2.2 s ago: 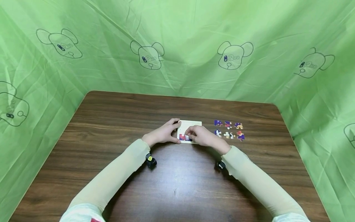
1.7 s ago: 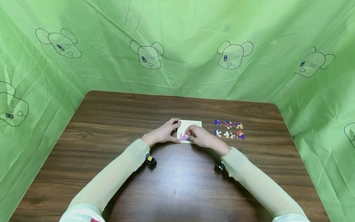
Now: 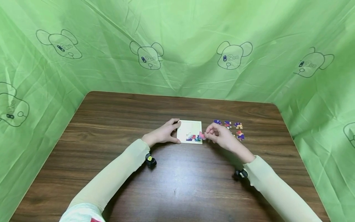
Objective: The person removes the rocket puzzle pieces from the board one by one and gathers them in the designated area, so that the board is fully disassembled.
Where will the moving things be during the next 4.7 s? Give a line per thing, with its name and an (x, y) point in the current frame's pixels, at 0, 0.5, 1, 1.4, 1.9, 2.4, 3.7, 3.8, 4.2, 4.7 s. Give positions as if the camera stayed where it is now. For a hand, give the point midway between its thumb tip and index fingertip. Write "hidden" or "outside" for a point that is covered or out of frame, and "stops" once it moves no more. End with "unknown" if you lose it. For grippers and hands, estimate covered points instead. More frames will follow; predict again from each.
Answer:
red and purple puzzle piece: (202, 136) (215, 143) (218, 146) (218, 146) (219, 146) (219, 145) hidden hidden hidden hidden
right hand: (206, 136) (220, 143) (223, 146) (222, 145) (222, 148) (221, 146) (200, 138) (198, 138) (191, 136) (191, 136)

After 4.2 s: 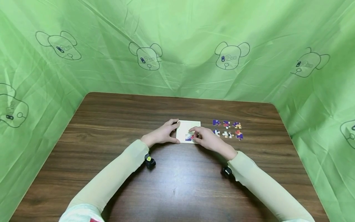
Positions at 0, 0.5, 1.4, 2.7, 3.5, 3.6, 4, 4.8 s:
white and purple puzzle piece: (189, 137) (189, 137) (189, 137) (189, 137) (189, 137) (189, 137) (189, 138) (206, 145)
right hand: (190, 136) (190, 136) (190, 136) (190, 135) (189, 134) (189, 134) (190, 137) (208, 146)

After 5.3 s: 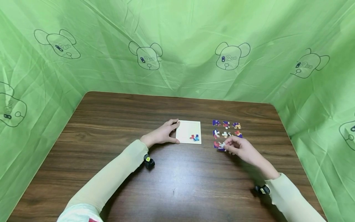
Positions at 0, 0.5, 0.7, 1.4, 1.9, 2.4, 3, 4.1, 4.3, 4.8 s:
white and purple puzzle piece: (221, 147) (230, 148) (230, 147) (230, 146) (230, 145) (229, 144) (229, 144) hidden hidden hidden
right hand: (224, 148) (232, 147) (233, 146) (233, 144) (232, 143) (231, 146) (232, 145) (200, 137) (197, 138) (196, 140)

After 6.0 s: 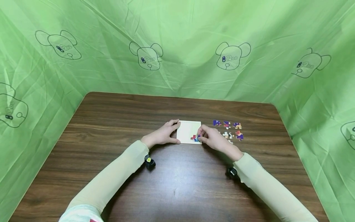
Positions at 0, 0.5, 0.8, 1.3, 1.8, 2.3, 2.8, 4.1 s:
red and blue puzzle piece: (196, 138) (199, 140) (208, 143) (226, 147) (241, 146) stops
right hand: (198, 138) (202, 139) (211, 142) (229, 146) (245, 145) stops

